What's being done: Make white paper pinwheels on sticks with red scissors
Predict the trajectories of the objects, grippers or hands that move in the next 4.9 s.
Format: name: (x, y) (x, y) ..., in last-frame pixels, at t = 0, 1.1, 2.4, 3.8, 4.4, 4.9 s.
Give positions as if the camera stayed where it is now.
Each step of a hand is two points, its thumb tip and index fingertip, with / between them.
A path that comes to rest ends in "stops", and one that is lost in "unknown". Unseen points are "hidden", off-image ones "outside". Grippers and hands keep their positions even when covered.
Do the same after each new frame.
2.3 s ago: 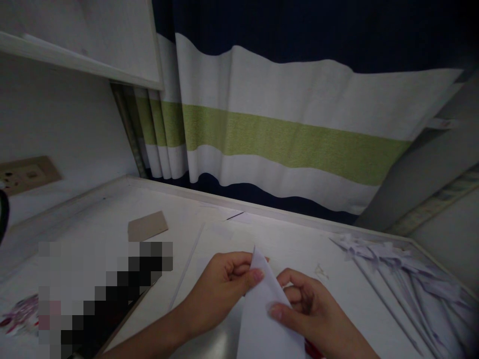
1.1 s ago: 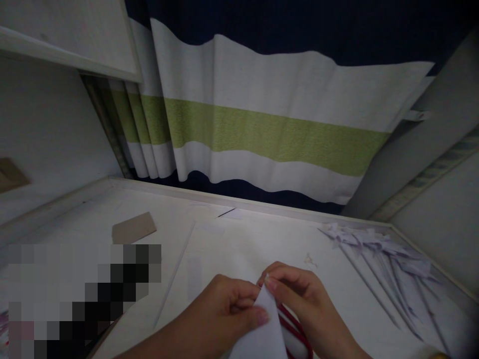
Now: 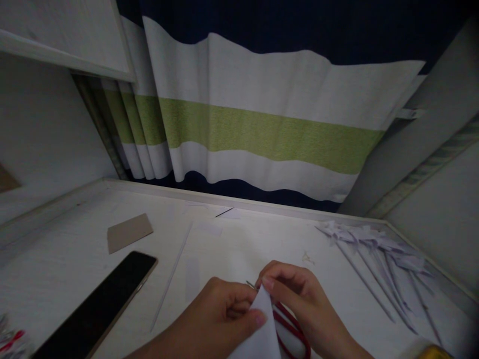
white paper sheet: (262, 335) (264, 335) (260, 337) (252, 307) (263, 292) (244, 261)
left hand: (269, 315)/(271, 333) (268, 319)/(263, 338) (270, 313)/(279, 325) (259, 280)/(262, 288) (248, 261)/(248, 250) (230, 238)/(229, 243)
right hand: (262, 280)/(264, 297) (273, 265)/(261, 283) (260, 285)/(269, 299) (257, 323)/(256, 254) (272, 259)/(265, 279) (264, 278)/(260, 266)

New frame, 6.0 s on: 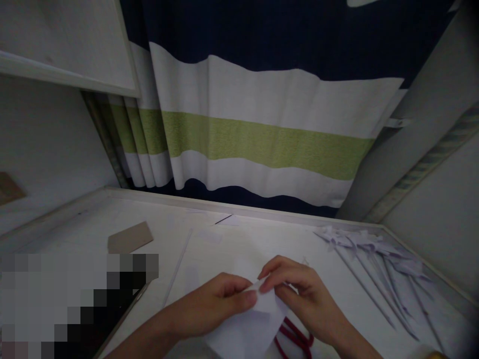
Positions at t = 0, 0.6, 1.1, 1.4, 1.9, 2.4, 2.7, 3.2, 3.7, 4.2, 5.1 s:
white paper sheet: (252, 322) (252, 303) (251, 305) (252, 300) (250, 293) (255, 299) (265, 302) (259, 322) (259, 316) (253, 302) (244, 315)
left hand: (258, 294)/(260, 314) (256, 277)/(257, 279) (249, 265)/(261, 269) (241, 258)/(261, 266) (241, 259)/(249, 257) (228, 248)/(257, 260) (259, 288)/(268, 273) (262, 305)/(267, 294) (256, 286)/(257, 291) (250, 272)/(244, 274) (253, 279)/(243, 280)
right hand: (273, 285)/(261, 294) (262, 278)/(263, 269) (266, 275)/(268, 248) (269, 268)/(272, 244) (276, 271)/(269, 264) (275, 263)/(272, 258) (273, 264)/(270, 257) (252, 298)/(260, 285) (255, 294)/(255, 282) (255, 293)/(258, 287) (248, 308)/(248, 310)

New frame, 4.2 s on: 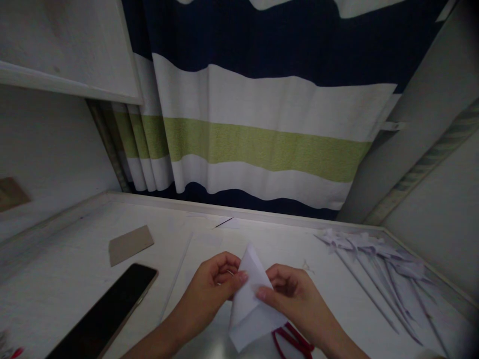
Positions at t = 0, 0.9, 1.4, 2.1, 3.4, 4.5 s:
white paper sheet: (253, 304) (244, 317) (245, 321) (244, 325) (239, 327) (262, 298)
left hand: (250, 274)/(244, 277) (252, 282)/(243, 282) (243, 265)/(248, 274) (242, 268)/(244, 280) (244, 272)/(233, 295) (252, 285)/(240, 314)
right hand: (255, 295)/(258, 289) (248, 310)/(248, 312) (248, 306)/(250, 320) (247, 313)/(254, 335) (242, 307)/(260, 317) (268, 270)/(265, 278)

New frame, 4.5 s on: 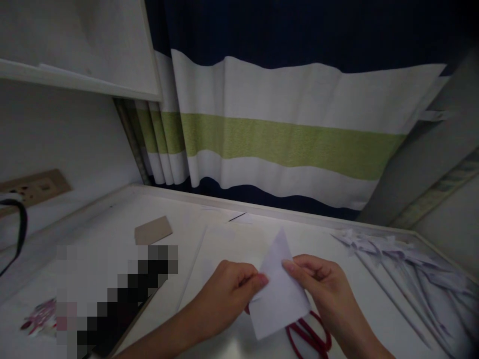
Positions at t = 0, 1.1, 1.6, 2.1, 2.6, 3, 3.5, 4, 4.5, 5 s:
white paper sheet: (278, 291) (296, 312) (292, 311) (268, 260) (268, 308) (280, 334) (287, 318) (266, 257) (270, 263) (276, 234)
red-handled scissors: (302, 327) (302, 327) (302, 327) (302, 327) (302, 327) (302, 327) (302, 327) (296, 319) (324, 269) (344, 260)
left hand: (268, 277)/(257, 304) (277, 307)/(266, 335) (274, 304)/(260, 334) (261, 266)/(250, 292) (258, 294)/(256, 261) (266, 315)/(254, 319) (280, 331)/outside (262, 269)/(252, 295) (268, 279)/(264, 297) (286, 272)/(276, 275)
right hand: (285, 264)/(281, 272) (288, 255)/(282, 270) (295, 247)/(290, 262) (288, 261)/(280, 248) (280, 295)/(279, 301) (278, 304)/(274, 298) (291, 291)/(284, 282) (306, 334)/(303, 328) (311, 284)/(300, 264) (303, 256)/(308, 255)

